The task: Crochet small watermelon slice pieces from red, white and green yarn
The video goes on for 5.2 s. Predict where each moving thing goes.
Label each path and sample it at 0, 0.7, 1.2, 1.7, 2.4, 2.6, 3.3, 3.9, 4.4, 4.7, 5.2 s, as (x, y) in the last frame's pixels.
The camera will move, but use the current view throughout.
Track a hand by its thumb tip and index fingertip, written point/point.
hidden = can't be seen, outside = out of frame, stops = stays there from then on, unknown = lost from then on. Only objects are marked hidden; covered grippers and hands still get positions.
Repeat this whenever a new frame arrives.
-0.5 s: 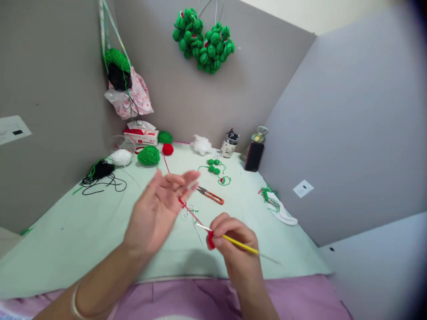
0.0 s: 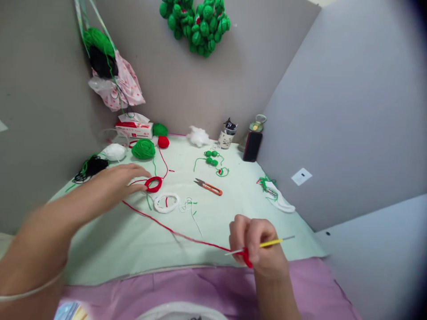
yellow-handled crochet hook: (266, 244) (229, 212) (230, 212) (230, 218) (236, 228) (231, 246) (238, 226) (245, 227) (226, 250) (249, 217) (241, 210)
small red crochet piece: (247, 258) (212, 226) (216, 222) (211, 231) (206, 220) (205, 220) (205, 221) (202, 216) (205, 220) (199, 215) (207, 221)
left hand: (156, 187)/(159, 183) (196, 208)/(198, 219) (166, 173)/(164, 164) (197, 188)/(204, 211) (209, 209)/(210, 198) (207, 211)/(211, 195) (209, 211)/(209, 194) (206, 209)/(208, 195) (213, 214)/(211, 194) (206, 211)/(208, 200) (211, 217)/(212, 202)
right hand: (249, 257)/(254, 253) (207, 214)/(205, 210) (208, 212)/(210, 216) (205, 218)/(206, 222) (210, 217)/(210, 216) (212, 223)/(206, 213) (214, 219)/(211, 219) (225, 217)/(218, 212) (213, 222)/(206, 214) (228, 212)/(221, 211) (226, 208)/(219, 210)

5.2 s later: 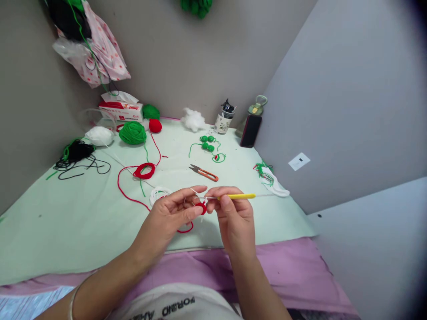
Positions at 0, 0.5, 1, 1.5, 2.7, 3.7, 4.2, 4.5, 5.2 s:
yellow-handled crochet hook: (239, 196) (247, 199) (243, 237) (245, 212) (224, 204) (233, 221) (226, 238) (222, 252) (248, 206)
loose white yarn: (159, 194) (158, 193) (158, 193) (158, 194) (189, 191) (186, 193) (186, 186) stops
left hand: (205, 204)/(206, 188) (201, 201)/(204, 189) (202, 200)/(202, 183) (196, 192)/(202, 181) (195, 198)/(203, 186) (195, 200)/(203, 185) (201, 199)/(199, 179) (205, 202)/(200, 177) (200, 208)/(200, 182)
right hand: (222, 194)/(214, 197) (230, 197)/(220, 202) (217, 216)/(205, 213) (219, 204)/(210, 206) (207, 205)/(199, 211) (209, 208)/(201, 200) (205, 212)/(202, 200) (202, 223)/(198, 211) (229, 203)/(218, 206)

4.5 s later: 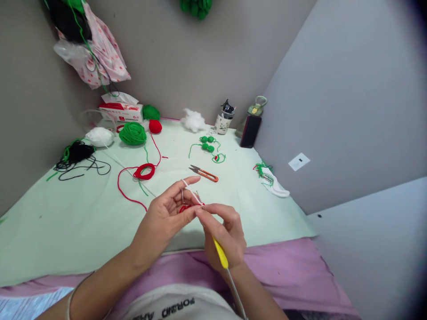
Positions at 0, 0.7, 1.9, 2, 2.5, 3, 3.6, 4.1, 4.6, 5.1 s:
yellow-handled crochet hook: (221, 253) (246, 208) (239, 200) (239, 198) (243, 237) (246, 206) (218, 252) (238, 215) (245, 200) (239, 196)
small red crochet piece: (200, 207) (195, 214) (199, 211) (198, 211) (198, 210) (203, 217) (202, 208) (201, 213) (194, 207) (197, 212)
loose white yarn: (186, 187) (185, 188) (190, 191) (190, 191) (189, 192) (194, 192) (188, 190) (193, 194) stops
left hand: (204, 203)/(200, 178) (199, 209)/(199, 183) (201, 207)/(204, 188) (200, 206)/(204, 189) (200, 206)/(202, 188) (201, 203)/(210, 189) (204, 207)/(203, 187) (203, 209)/(205, 190) (200, 202)/(203, 188) (199, 205)/(204, 192)
right hand: (201, 224)/(197, 212) (228, 205)/(217, 208) (224, 197)/(215, 200) (227, 196)/(218, 202) (216, 221)/(203, 217) (229, 206)/(217, 212) (204, 222)/(195, 212) (217, 207)/(207, 207) (225, 199)/(214, 200) (226, 195)/(215, 203)

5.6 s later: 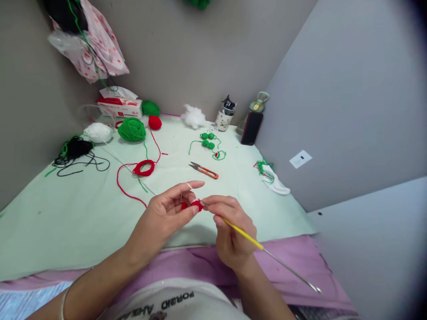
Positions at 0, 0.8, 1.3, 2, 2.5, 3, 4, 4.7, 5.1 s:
yellow-handled crochet hook: (243, 234) (249, 215) (232, 232) (243, 203) (238, 196) (246, 206) (241, 197) (249, 213) (243, 232)
right hand: (218, 217)/(205, 212) (224, 209)/(210, 210) (210, 214)/(199, 207) (219, 200)/(210, 198) (221, 196)/(211, 199) (225, 203)/(212, 206) (225, 197)/(214, 201) (224, 209)/(212, 210) (215, 218)/(203, 211)

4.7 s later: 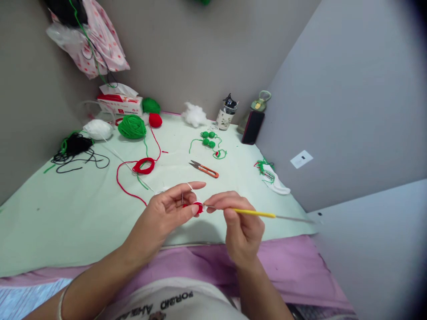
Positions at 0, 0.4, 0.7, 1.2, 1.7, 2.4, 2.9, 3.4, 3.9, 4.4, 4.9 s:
yellow-handled crochet hook: (251, 212) (245, 231) (214, 251) (236, 213) (239, 200) (241, 194) (238, 206) (242, 201) (243, 198) (241, 195) (240, 205)
left hand: (202, 204)/(204, 184) (202, 203)/(203, 182) (203, 200)/(206, 183) (205, 201)/(203, 178) (201, 198)/(202, 180) (200, 201)/(205, 190) (208, 206)/(208, 184) (206, 200)/(207, 182) (202, 203)/(208, 185) (202, 205)/(207, 193) (208, 208)/(207, 184)
right hand: (225, 208)/(213, 209) (216, 217)/(204, 210) (205, 217)/(193, 211) (209, 204)/(200, 199) (218, 195)/(208, 196) (229, 191)/(219, 199) (217, 199)/(208, 200) (223, 198)/(214, 200) (226, 196)/(217, 201) (232, 193)/(223, 201) (219, 200)/(209, 202)

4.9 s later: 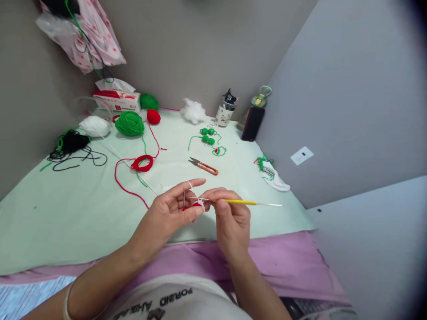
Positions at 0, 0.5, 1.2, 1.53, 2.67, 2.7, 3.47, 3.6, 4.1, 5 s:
yellow-handled crochet hook: (239, 202) (243, 193) (246, 204) (239, 200) (246, 213) (249, 206) (233, 196) (239, 194) (245, 200) (248, 219)
left hand: (206, 206)/(205, 181) (199, 201)/(203, 184) (199, 196)/(200, 178) (202, 200)/(201, 177) (200, 196)/(202, 180) (200, 195)/(201, 178) (204, 198)/(204, 180) (203, 198)/(203, 181) (199, 196)/(204, 186) (203, 202)/(202, 183)
right hand: (218, 198)/(207, 199) (230, 192)/(218, 198) (222, 200)/(210, 200) (221, 196)/(209, 197) (218, 204)/(206, 200) (221, 200)/(209, 199) (215, 192)/(206, 194) (217, 191)/(207, 192) (227, 198)/(214, 200) (223, 209)/(210, 207)

